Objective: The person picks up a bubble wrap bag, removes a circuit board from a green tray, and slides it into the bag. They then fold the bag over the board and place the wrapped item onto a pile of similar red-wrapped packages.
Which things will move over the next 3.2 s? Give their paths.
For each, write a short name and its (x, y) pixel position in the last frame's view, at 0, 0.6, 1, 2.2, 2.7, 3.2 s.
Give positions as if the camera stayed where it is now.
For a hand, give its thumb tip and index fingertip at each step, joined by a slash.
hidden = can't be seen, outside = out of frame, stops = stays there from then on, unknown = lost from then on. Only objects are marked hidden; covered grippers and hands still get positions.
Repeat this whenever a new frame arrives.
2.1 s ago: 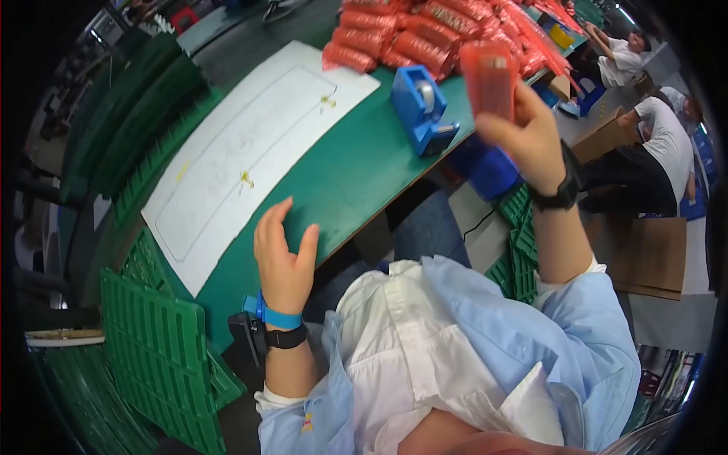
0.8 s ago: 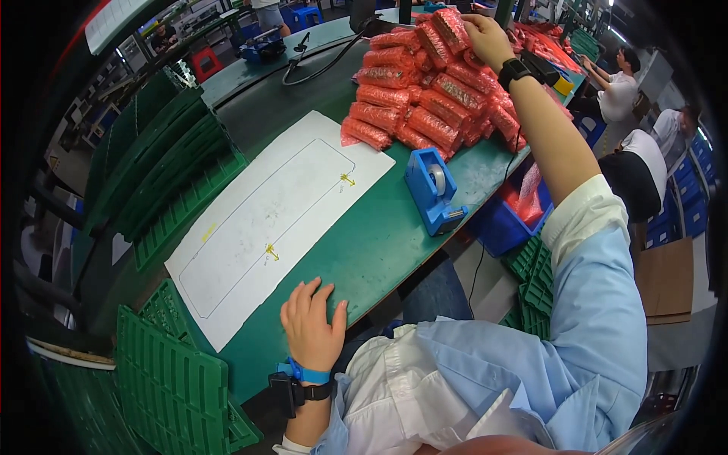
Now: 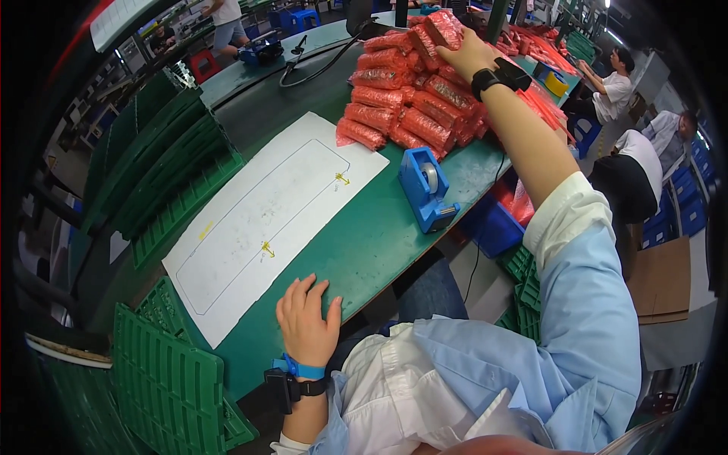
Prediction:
red bubble-wrapped package: hidden (457, 77) (430, 73) (450, 97) (463, 104) (468, 106)
right hand: (438, 48)/(462, 28) (448, 44)/(465, 21) (445, 55)/(442, 60) (463, 70)/(421, 80) (470, 78)/(415, 84) (473, 78)/(415, 85)

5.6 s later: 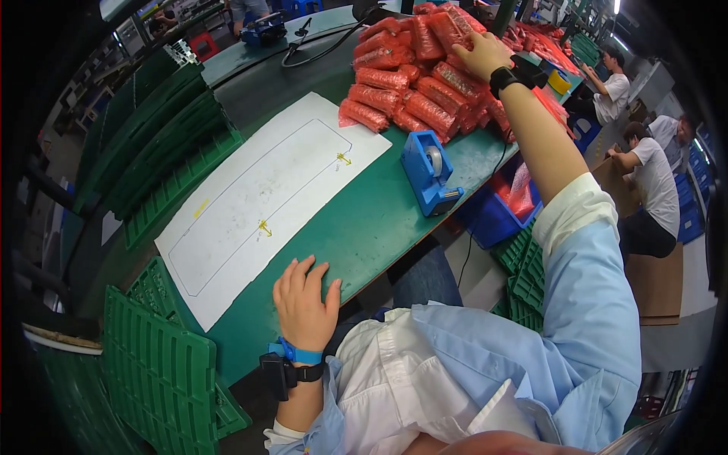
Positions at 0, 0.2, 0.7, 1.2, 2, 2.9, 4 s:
red bubble-wrapped package: (448, 34) (443, 34) (408, 33) (399, 42) hidden hidden hidden
right hand: (454, 48)/(468, 33) (449, 50)/(461, 25) (412, 49)/(430, 31) (375, 63)/(385, 42) (454, 43)/(463, 27) (422, 73)/(436, 53) (537, 120)/(542, 121)

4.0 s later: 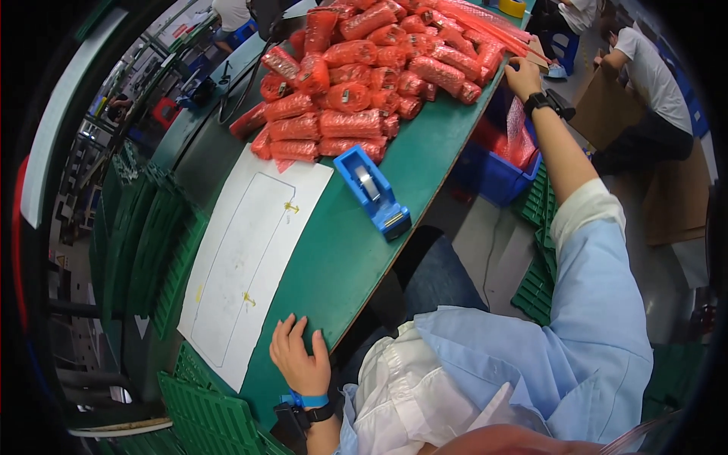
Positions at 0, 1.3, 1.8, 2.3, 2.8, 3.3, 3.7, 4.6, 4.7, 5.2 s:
pink bubble wrap bag: (512, 43) (445, 5) (363, 222) (310, 373) (254, 270) (313, 268) (346, 275) (309, 313) (308, 303) (297, 317)
left hand: (316, 335)/(303, 321) (316, 332)/(303, 319) (323, 323)/(309, 311) (305, 303)/(352, 276) (337, 336)/(322, 317) (371, 324)/(365, 314) (389, 330)/(379, 318) (369, 341)/(365, 345) (363, 345)/(359, 348) (344, 352)/(321, 331)

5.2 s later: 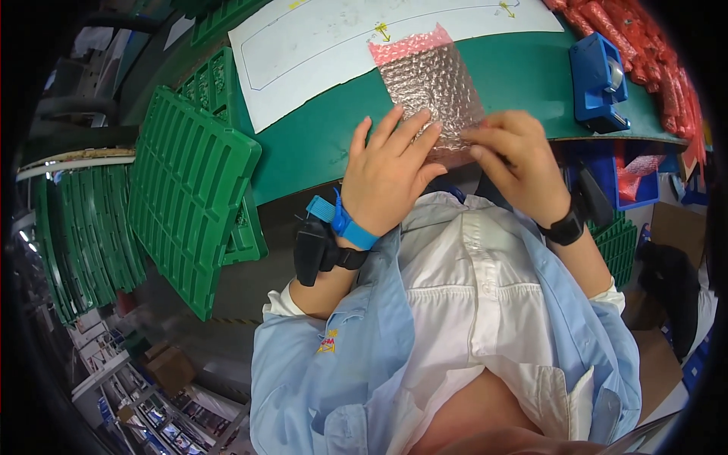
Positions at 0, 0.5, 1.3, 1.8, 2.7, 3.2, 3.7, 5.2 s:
green plastic tray: (193, 193) (193, 193) (185, 186) (195, 145) (199, 192) (197, 166) (195, 167) (77, 152)
small green circuit board: hidden hidden hidden hidden (192, 85) (199, 65) (196, 67) (278, 55)
left hand: (437, 171)/(438, 130) (419, 183)/(416, 144) (223, 213)/(216, 195) (199, 103)/(183, 103) (198, 166)/(192, 146) (206, 63)/(191, 62) (201, 64)/(190, 67) (128, 251)/(113, 262)
right hand: (483, 146)/(470, 129) (457, 109)/(445, 88) (452, 110)/(442, 88) (451, 113)/(444, 90) (450, 112)/(445, 93) (450, 112)/(446, 95) (447, 113)/(444, 96) (445, 117)/(443, 100)

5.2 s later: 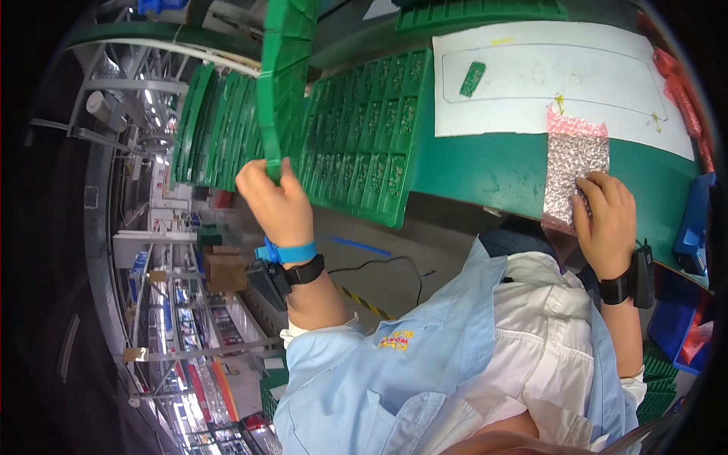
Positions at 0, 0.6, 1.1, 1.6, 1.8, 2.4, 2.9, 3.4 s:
pink bubble wrap bag: (574, 176) (570, 169) (567, 171) (567, 170) (569, 171) (560, 157) (567, 158) (572, 178)
green plastic tray: (284, 68) outside outside outside outside hidden hidden hidden
left hand: (287, 164)/(269, 164) (300, 21)/(291, 13) outside outside outside (534, 239)/(552, 224) (595, 334)/(629, 317) outside
right hand: (579, 198)/(583, 183) (573, 199)/(578, 187) (570, 200)/(574, 189) (571, 198)/(575, 189) (573, 199)/(577, 191) (553, 186)/(563, 179) (563, 194)/(570, 188) (573, 199)/(576, 187)

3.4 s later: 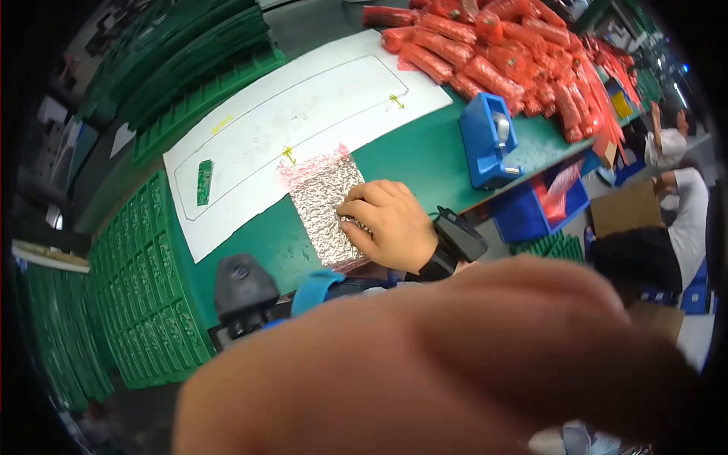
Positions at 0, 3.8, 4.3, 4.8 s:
pink bubble wrap bag: (330, 208) (317, 197) (318, 183) (319, 195)
right hand: (344, 225)/(339, 213) (327, 224)/(330, 215) stops

